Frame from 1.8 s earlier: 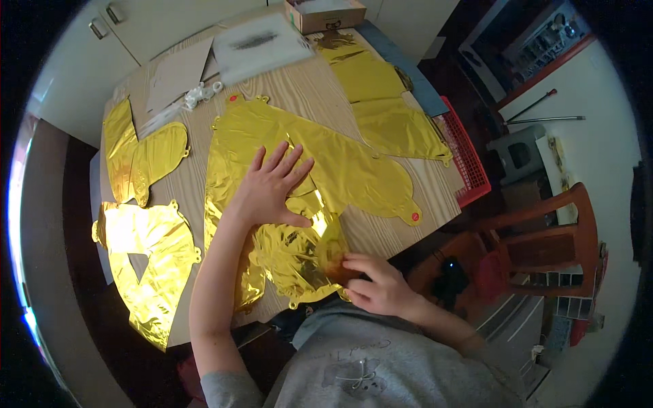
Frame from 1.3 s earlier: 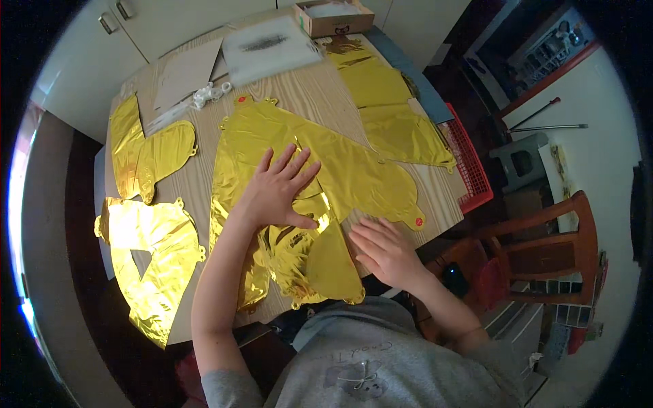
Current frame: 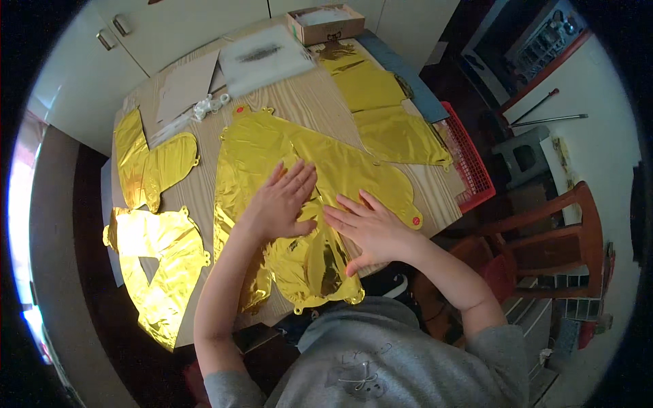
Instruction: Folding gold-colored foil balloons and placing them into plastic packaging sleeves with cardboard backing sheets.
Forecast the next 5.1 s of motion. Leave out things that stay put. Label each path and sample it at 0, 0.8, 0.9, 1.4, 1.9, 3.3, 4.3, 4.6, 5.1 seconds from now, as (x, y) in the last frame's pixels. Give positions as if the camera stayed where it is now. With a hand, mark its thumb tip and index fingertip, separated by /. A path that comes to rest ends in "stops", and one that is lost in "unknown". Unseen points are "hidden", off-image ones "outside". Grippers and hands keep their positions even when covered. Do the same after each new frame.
large gold foil letter balloon: (304, 206) (305, 210) (304, 210) (297, 206) (299, 203) (296, 204) (285, 201) (287, 200) (280, 199)
left hand: (312, 226)/(311, 172) (332, 242)/(325, 186) (333, 243)/(324, 186) (332, 239)/(323, 183) (327, 235)/(321, 181) (328, 217)/(323, 178) (326, 221)/(318, 181) (326, 218)/(304, 178) (318, 205)/(299, 171)
right hand: (348, 272)/(329, 216) (362, 282)/(345, 258) (362, 280)/(350, 267) (361, 278)/(358, 277) (356, 273)/(352, 271) (359, 280)/(352, 276) (389, 200)/(399, 171) (402, 197)/(407, 178) (349, 223)/(343, 207)

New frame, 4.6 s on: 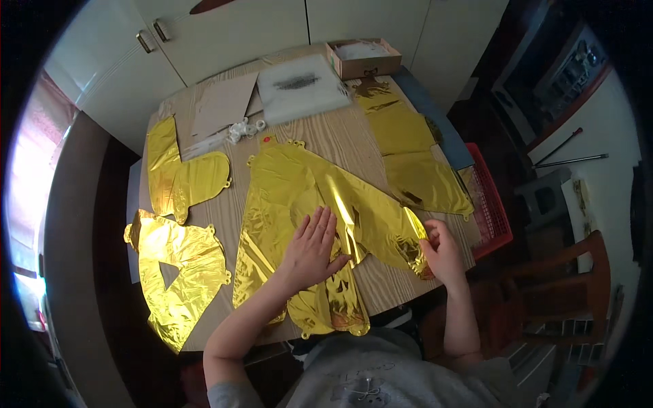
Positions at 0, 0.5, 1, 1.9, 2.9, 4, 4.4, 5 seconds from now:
left hand: (346, 254)/(330, 214) (340, 242)/(326, 207) (321, 217)/(305, 181) (342, 230)/(338, 194) (316, 185)/(300, 167) (316, 170)/(306, 165) (343, 218)/(333, 181) (342, 220)/(315, 160)
right hand: (421, 241)/(428, 223) (367, 266)/(363, 251) (312, 304)/(302, 293) (365, 250)/(351, 242) (363, 254)/(351, 247) (361, 255)/(350, 248) (361, 257)/(351, 250) (364, 261)/(355, 254)

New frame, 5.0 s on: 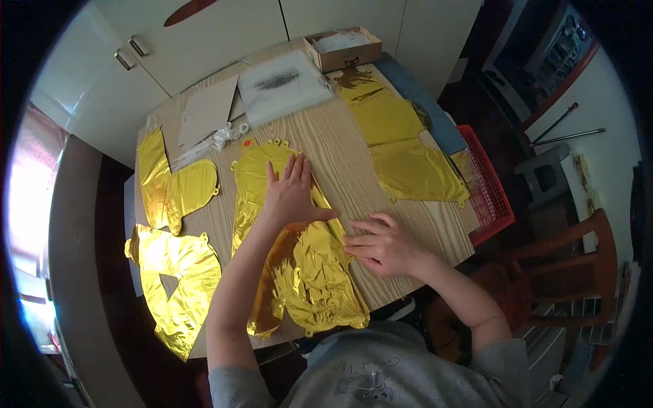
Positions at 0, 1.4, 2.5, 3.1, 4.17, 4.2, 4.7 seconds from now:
left hand: (334, 216)/(301, 158) (339, 253)/(337, 236) (321, 202)/(313, 181) (321, 197)/(298, 154) unknown
right hand: (358, 257)/(350, 251) (366, 261)/(358, 257) (365, 261)/(357, 257) (366, 261)/(357, 258) (362, 224)/(341, 233) (363, 226)/(343, 235) (374, 244)/(355, 254)

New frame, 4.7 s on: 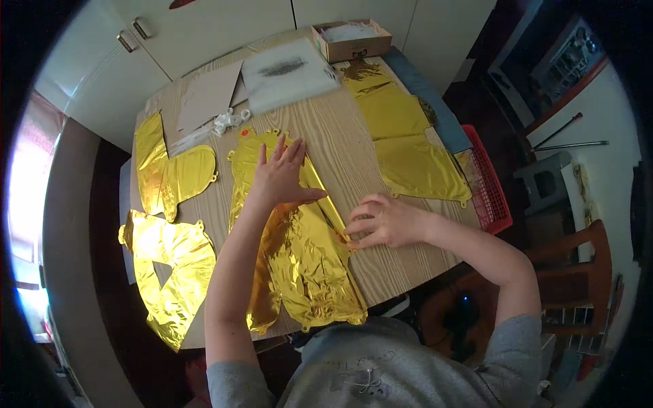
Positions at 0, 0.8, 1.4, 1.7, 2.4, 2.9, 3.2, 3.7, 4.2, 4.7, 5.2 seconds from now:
large gold foil letter balloon: (291, 224) (290, 225) (286, 216) (288, 213) (297, 223) (300, 226) stops
left hand: (323, 197)/(300, 142) (276, 207)/(251, 174) (285, 269)/(262, 232) (289, 259)/(265, 220) (300, 276)/(280, 235) (308, 280)/(297, 238) (283, 245)/(267, 211) (302, 253)/(284, 215) (303, 251)/(281, 213) (307, 249)/(277, 208) (269, 297)/(250, 267)
right hand: (373, 240)/(354, 249) (358, 222)/(339, 213) (331, 224)/(324, 193) (330, 226)/(323, 190) (347, 258)/(336, 217) (345, 251)/(338, 206) (344, 248)/(341, 201) (343, 249)/(340, 205) (341, 254)/(337, 207) (340, 254)/(335, 206) (339, 290)/(321, 251)

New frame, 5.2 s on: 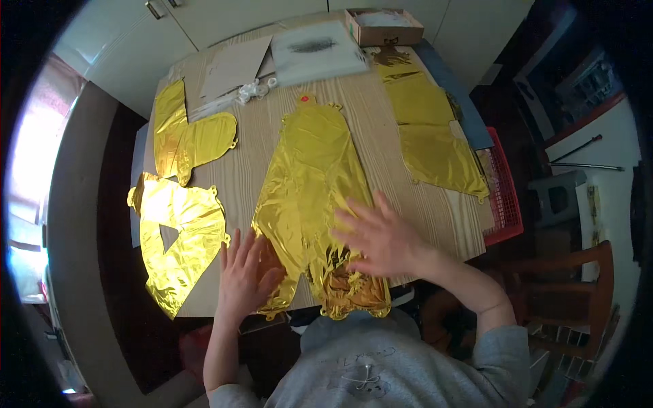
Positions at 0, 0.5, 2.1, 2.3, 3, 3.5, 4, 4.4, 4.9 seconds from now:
left hand: (275, 271)/(259, 238) (295, 259)/(298, 234) (303, 243)/(292, 193) (308, 244)/(297, 191) (307, 240)/(290, 189) (259, 298)/(232, 288) (265, 292)/(242, 285) (256, 285)/(248, 289) (330, 280)/(321, 275)
right hand: (348, 270)/(335, 228) (388, 302)/(382, 301) (359, 191)/(360, 156) (353, 193)/(356, 156) (351, 200)/(352, 158) (342, 227)/(328, 194) (318, 264)/(310, 252) (316, 262)/(309, 247) (313, 232)/(317, 216)

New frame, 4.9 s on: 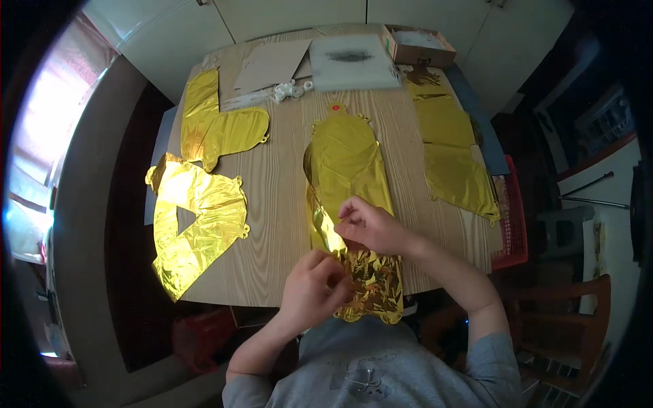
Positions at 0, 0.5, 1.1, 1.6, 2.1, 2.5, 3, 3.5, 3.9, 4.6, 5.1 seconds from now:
left hand: (345, 280)/(337, 274) (304, 220)/(300, 186) unknown
right hand: (335, 233)/(339, 218) (360, 230)/(356, 218) (374, 234)/(371, 235) (373, 235)/(371, 237) (373, 237)/(373, 237) (372, 236)/(372, 237) (368, 234)/(363, 225) (336, 268)/(324, 243) (336, 281)/(318, 266) (360, 228)/(348, 210) (358, 229)/(344, 211)

